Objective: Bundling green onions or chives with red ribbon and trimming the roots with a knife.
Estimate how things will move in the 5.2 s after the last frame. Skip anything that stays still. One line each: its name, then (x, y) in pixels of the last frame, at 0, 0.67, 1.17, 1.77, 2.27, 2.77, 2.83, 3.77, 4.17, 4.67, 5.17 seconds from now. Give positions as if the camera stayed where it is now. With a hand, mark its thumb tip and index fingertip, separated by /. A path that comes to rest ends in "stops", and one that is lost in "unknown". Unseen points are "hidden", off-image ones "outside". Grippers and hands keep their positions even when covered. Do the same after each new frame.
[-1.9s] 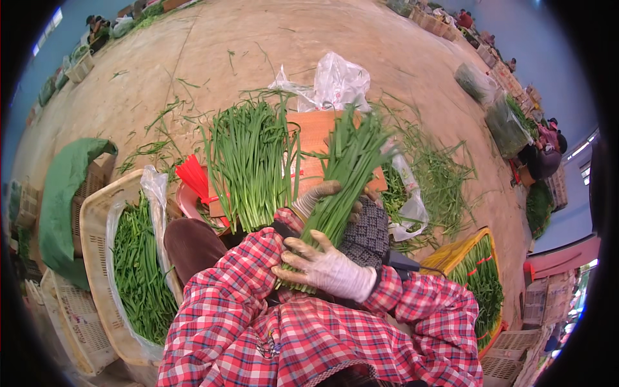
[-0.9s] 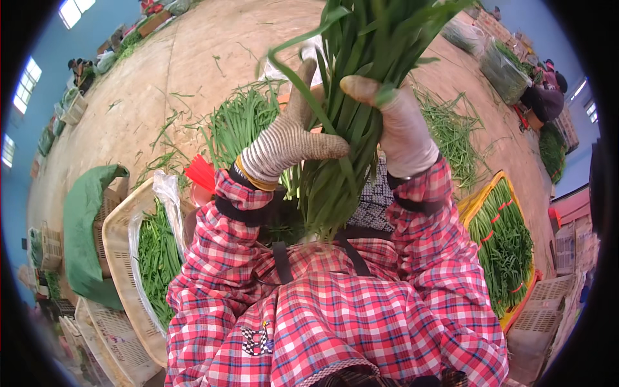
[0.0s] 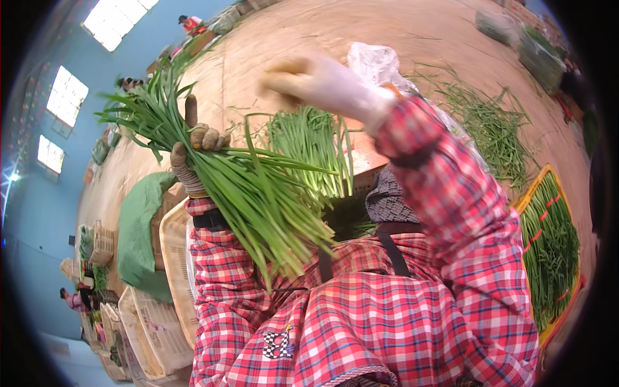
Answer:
bunch of green chives: (224, 179) (208, 208) (202, 220) (199, 227) (199, 230) (200, 231) (199, 232) (203, 230) (208, 234) (209, 232) (207, 218)
left hand: (177, 148)/(194, 102) (157, 188)/(169, 152) (149, 197)/(156, 164) (154, 207)/(159, 173) (153, 216)/(156, 181) (154, 218)/(155, 183) (153, 220)/(155, 186) (158, 218)/(159, 187) (162, 222)/(162, 194) (163, 214)/(174, 212) (163, 208)/(171, 202)
right hand: (263, 92)/(265, 93) (308, 225)/(305, 220) (295, 226)/(283, 197) (260, 231)/(257, 213) (323, 234)/(317, 230) (303, 245)/(312, 243) (332, 246)/(341, 242) (246, 234)/(254, 223) (242, 215)/(253, 222) (281, 220)/(271, 203) (279, 238)/(261, 233)

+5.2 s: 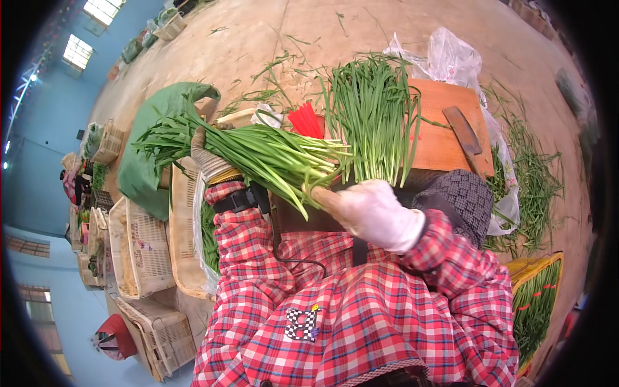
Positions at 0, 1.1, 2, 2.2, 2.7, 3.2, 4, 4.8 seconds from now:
bunch of green chives: (247, 153) (230, 154) (238, 157) (238, 159) (244, 160) (236, 166) (237, 166) (249, 149)
left hand: (198, 128)/(210, 124) (182, 133)/(193, 124) (192, 133)/(202, 129) (189, 132)/(200, 129) (189, 130)/(198, 113) (179, 143)/(189, 126) (182, 139)/(192, 131) (196, 105)/(210, 76)
right hand: (337, 210)/(319, 198) (412, 195)/(409, 194) (399, 224)/(393, 217) (387, 196)/(375, 175) (327, 175)/(319, 167) (365, 207)/(358, 212) (315, 168)/(313, 171) (390, 181)/(382, 159)

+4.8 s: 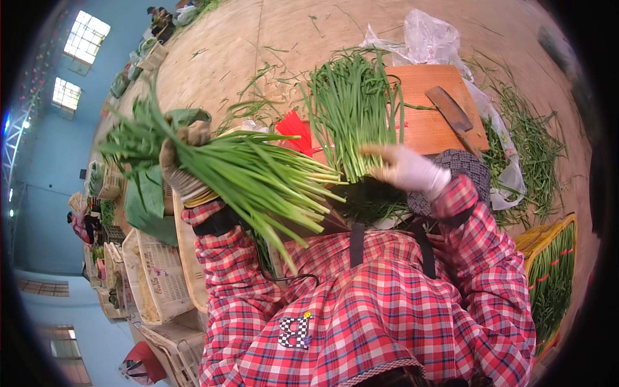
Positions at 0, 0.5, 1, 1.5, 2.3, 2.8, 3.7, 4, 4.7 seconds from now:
bunch of green chives: (224, 170) (388, 20) (432, 60) (403, 170) (398, 171) (407, 183) (423, 201) (421, 203) (427, 206)
left hand: (169, 140)/(177, 110) (395, 20)/(400, 3) (427, 83)/(427, 72) (395, 102)/(437, 120) (375, 201)/(396, 195) (382, 215)/(401, 209) (405, 243)/(411, 219) (403, 242)/(409, 228) (408, 237)/(419, 216)
right hand: (370, 177)/(362, 155) (403, 55)/outside (422, 68)/(426, 51) (389, 185)/(381, 179) (479, 175)/(489, 158) (473, 189)/(471, 176) (500, 168)/(498, 169) (481, 196)/(485, 182) (472, 191)/(480, 192)

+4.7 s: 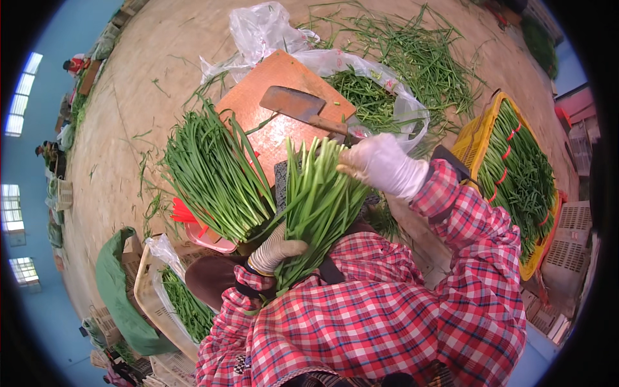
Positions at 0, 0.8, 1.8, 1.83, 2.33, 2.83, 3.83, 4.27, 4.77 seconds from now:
bunch of green chives: (314, 208) (315, 208) (310, 213) (310, 213) (308, 214) (311, 213) (327, 216) (323, 231) (318, 237)
left hand: (310, 245)/(316, 217) (309, 242)/(307, 222) (298, 240)/(305, 227) (298, 239)/(305, 228) (296, 239)/(301, 229) (292, 246)/(298, 218) (321, 263)/(321, 224) (328, 266)/(336, 240) (324, 258)/(336, 232)
right hand: (343, 170)/(353, 164) (387, 113)/(383, 102) (377, 169)/(369, 157) (373, 176)/(365, 162) (355, 171)/(356, 176) (341, 151)/(323, 148) (398, 184)/(338, 119) (343, 204)/(300, 154) (318, 186)/(310, 176)

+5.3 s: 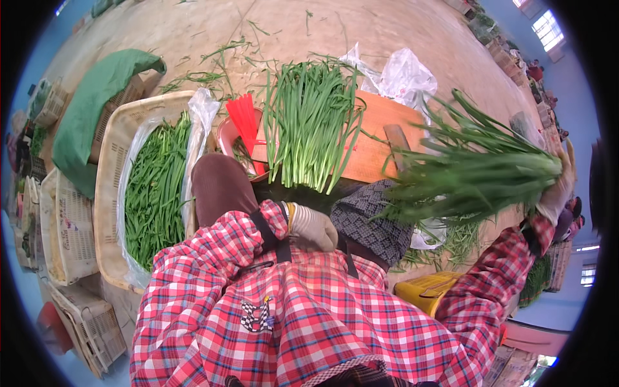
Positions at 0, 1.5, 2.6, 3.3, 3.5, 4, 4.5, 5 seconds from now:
handful of green chives: hidden hidden hidden hidden hidden (286, 118) (278, 119) (267, 116)
left hand: (331, 251)/(333, 254) (306, 152)/(279, 124) (299, 140)/(304, 146) (304, 164)/(275, 148) (290, 163)/(277, 156) (286, 152)/(286, 154) (280, 154)/(278, 155) (265, 159)/(256, 157)
right hand: (567, 157)/(571, 143) (335, 165)/(343, 168) (302, 139)/(319, 155) (301, 158)/(330, 141) (294, 160)/(328, 143) (291, 160)/(327, 139) (300, 159)/(331, 140) (294, 162)/(329, 137)

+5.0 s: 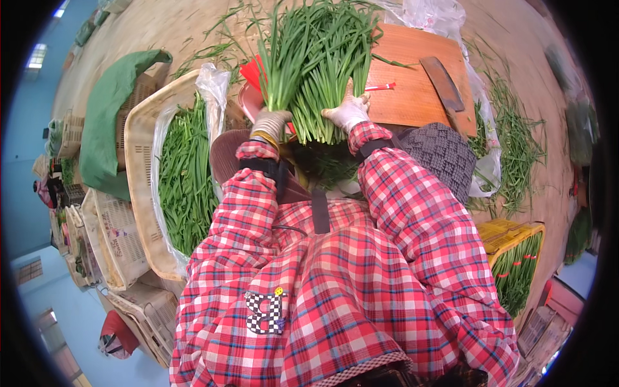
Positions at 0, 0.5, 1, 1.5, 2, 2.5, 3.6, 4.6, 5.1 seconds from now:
large pile of green chives: (331, 70) (331, 71) (327, 70) (330, 67) (322, 57) (326, 59) (324, 76) stops
handful of green chives: (280, 70) (286, 75) (303, 75) (294, 76) (298, 74) (111, 129) (186, 175) stops
left hand: (289, 115)/(280, 114) (300, 122)/(293, 123) (316, 118)/(313, 120) (313, 118)/(312, 114) (321, 130)/(316, 123) (155, 168)/(162, 158) (314, 120)/(309, 124) (332, 107)/(305, 106) (333, 115)/(300, 104)
right hand: (321, 112)/(353, 78) (317, 111)/(353, 75) (322, 117)/(354, 75) (316, 114)/(353, 75) (329, 116)/(352, 73) (326, 117)/(353, 74) (324, 121)/(355, 83) (337, 132)/(344, 126) (362, 149)/(364, 147)

